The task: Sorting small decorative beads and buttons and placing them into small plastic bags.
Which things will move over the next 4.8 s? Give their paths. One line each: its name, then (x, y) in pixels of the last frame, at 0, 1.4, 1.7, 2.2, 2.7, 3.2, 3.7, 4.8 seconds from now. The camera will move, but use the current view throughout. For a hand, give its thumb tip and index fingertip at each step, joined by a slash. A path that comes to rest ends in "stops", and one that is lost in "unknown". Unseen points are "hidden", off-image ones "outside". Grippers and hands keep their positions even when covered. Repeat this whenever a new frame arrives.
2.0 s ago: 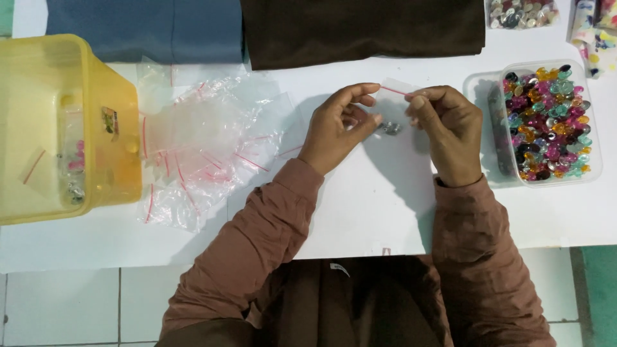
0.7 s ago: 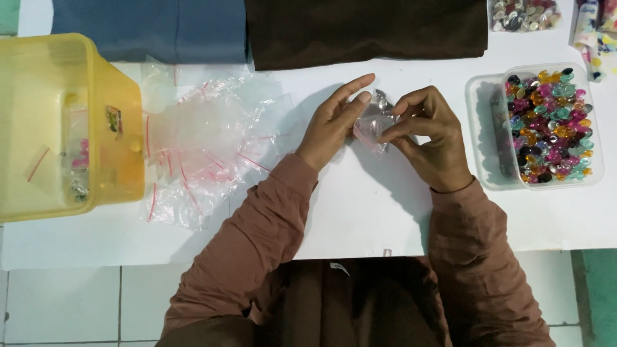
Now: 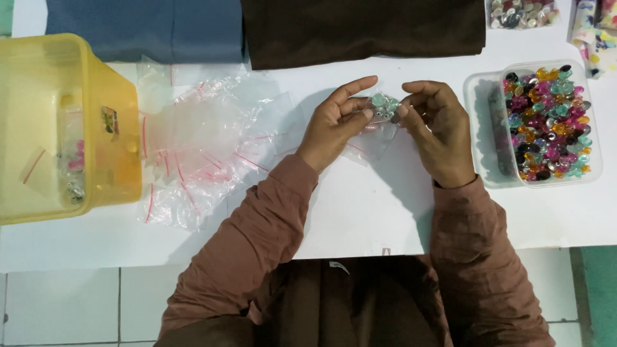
small zip bag of silver buttons: (380, 116) (368, 110) (379, 110) (384, 116) (384, 115) (381, 120) (377, 131) (378, 119)
left hand: (371, 113)/(373, 79) (355, 98)/(353, 74) (357, 99)/(353, 75) (373, 114)/(373, 90) (379, 125)/(378, 95) (375, 123)/(379, 100) (380, 120)/(379, 101) (364, 102)/(368, 102)
right hand: (402, 106)/(406, 88) (381, 138)/(389, 103) (403, 110)/(404, 89) (392, 121)/(405, 82) (389, 125)/(404, 84) (396, 115)/(404, 86) (400, 110)/(400, 113) (394, 114)/(391, 110)

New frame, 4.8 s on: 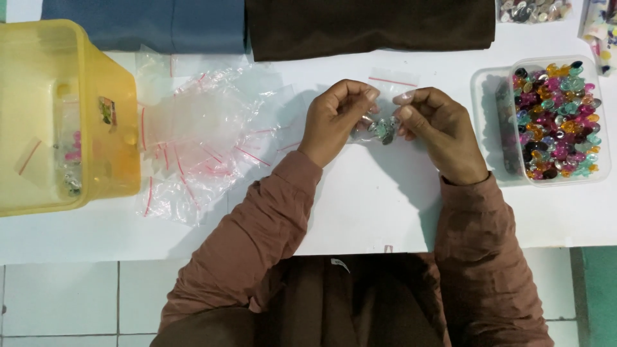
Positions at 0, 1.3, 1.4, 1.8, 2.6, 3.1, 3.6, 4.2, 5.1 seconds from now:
small zip bag of silver buttons: (386, 114) (406, 85) (402, 88) (397, 97) (384, 100) (381, 100) (388, 102) (395, 99) (105, 139)
left hand: (372, 96)/(376, 96) (380, 109)/(370, 78) (391, 114)/(390, 91) (380, 112)/(386, 93) (367, 93)/(364, 65) (360, 112)/(369, 63) (375, 111)/(374, 67) (377, 110)/(379, 75) (87, 203)/(56, 176)
right hand: (402, 109)/(399, 104) (407, 108)/(416, 84) (403, 107)/(412, 82) (435, 88)/(437, 71) (409, 115)/(418, 81) (414, 111)/(415, 100) (398, 119)/(404, 100) (409, 102)/(406, 98) (115, 125)/(65, 98)

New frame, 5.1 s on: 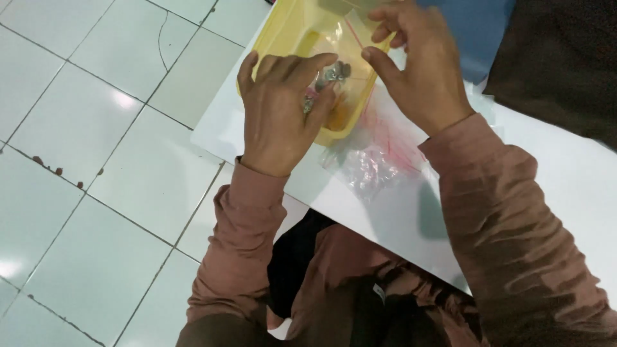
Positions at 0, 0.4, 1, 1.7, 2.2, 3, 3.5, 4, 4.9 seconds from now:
small zip bag of silver buttons: (337, 64) (313, 81) stops
left hand: (331, 93)/(334, 62) (321, 93)/(310, 105) (446, 141)/(456, 90) outside outside outside outside outside outside
right hand: (369, 54)/(374, 15) (357, 51)/(358, 55) (462, 194)/(479, 160) outside outside outside outside outside outside

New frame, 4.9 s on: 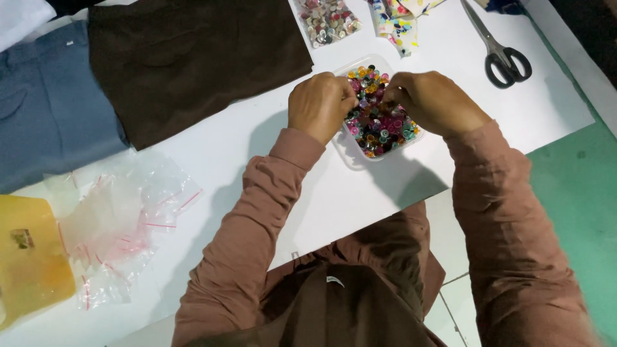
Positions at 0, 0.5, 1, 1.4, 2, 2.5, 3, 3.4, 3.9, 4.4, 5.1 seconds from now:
bunch of translucent teal buttons: hidden hidden (406, 103) (361, 125) (297, 155) (267, 157) (267, 157) (265, 165) (275, 160) stops
left hand: (350, 101)/(347, 102) (337, 113)/(332, 113) (362, 100)/(356, 106) (338, 83)/(350, 78) (274, 125)/(288, 107) (256, 159)/(265, 135) (241, 155)/(244, 130) (208, 156)/(234, 126) (249, 168)/(252, 135) (381, 149)/(386, 140) (386, 142)/(387, 135)
right hand: (393, 93)/(390, 97) (371, 116)/(372, 112) (407, 75)/(388, 88) (356, 129)/(352, 121) (294, 166)/(289, 153) (276, 162)/(261, 149) (291, 163)/(263, 142) (285, 173)/(254, 144) (283, 179)/(266, 161) (420, 145)/(416, 134) (412, 142)/(408, 135)

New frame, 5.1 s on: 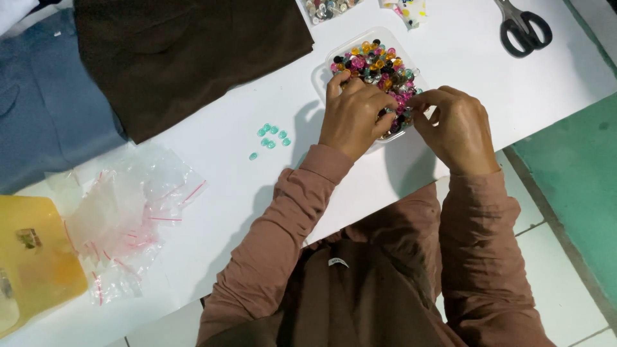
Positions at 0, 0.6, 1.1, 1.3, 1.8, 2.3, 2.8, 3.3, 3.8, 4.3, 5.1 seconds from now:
bunch of translucent teal buttons: (271, 136) (271, 136) (259, 150) (264, 144) (260, 146) (260, 148) (264, 147) (262, 151) (256, 153) (260, 153) (251, 157)
left hand: (390, 114)/(391, 106) (306, 127)/(308, 120) (259, 165)/(248, 129) (264, 173)/(241, 126) (265, 164)/(253, 139) (260, 158)/(256, 154) (258, 156)/(256, 154) (257, 158)/(254, 155) (257, 159)/(253, 150) (258, 159)/(251, 147) (255, 167)/(242, 143)
right hand: (417, 115)/(414, 107) (344, 132)/(335, 123) (258, 160)/(241, 116) (255, 168)/(234, 115) (270, 152)/(266, 147) (274, 147)/(270, 143) (274, 136)/(259, 129) (274, 137)/(266, 138) (263, 153)/(253, 143) (270, 147)/(263, 144) (259, 160)/(251, 155)

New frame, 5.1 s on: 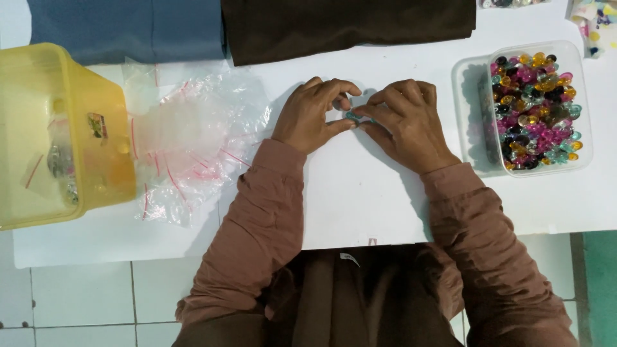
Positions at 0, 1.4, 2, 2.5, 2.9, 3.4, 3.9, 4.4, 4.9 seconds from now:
bunch of translucent teal buttons: (355, 115) (381, 108) (379, 105) (381, 106) (378, 107) (382, 106) (374, 110) (371, 110) (360, 113)
left hand: (352, 126)/(356, 95) (362, 123)/(367, 99) (364, 130)/(376, 111) (364, 126)/(369, 117) (364, 126)/(368, 117) (364, 126)/(368, 118) (365, 127)/(369, 119) (363, 126)/(371, 103) (361, 125)/(366, 92)
right hand: (362, 122)/(359, 112) (397, 113)/(392, 97) (390, 111)/(389, 99) (398, 99)/(395, 86) (387, 107)/(382, 100) (399, 101)/(394, 94) (382, 110)/(377, 103) (387, 106)/(383, 99) (371, 122)/(364, 116)

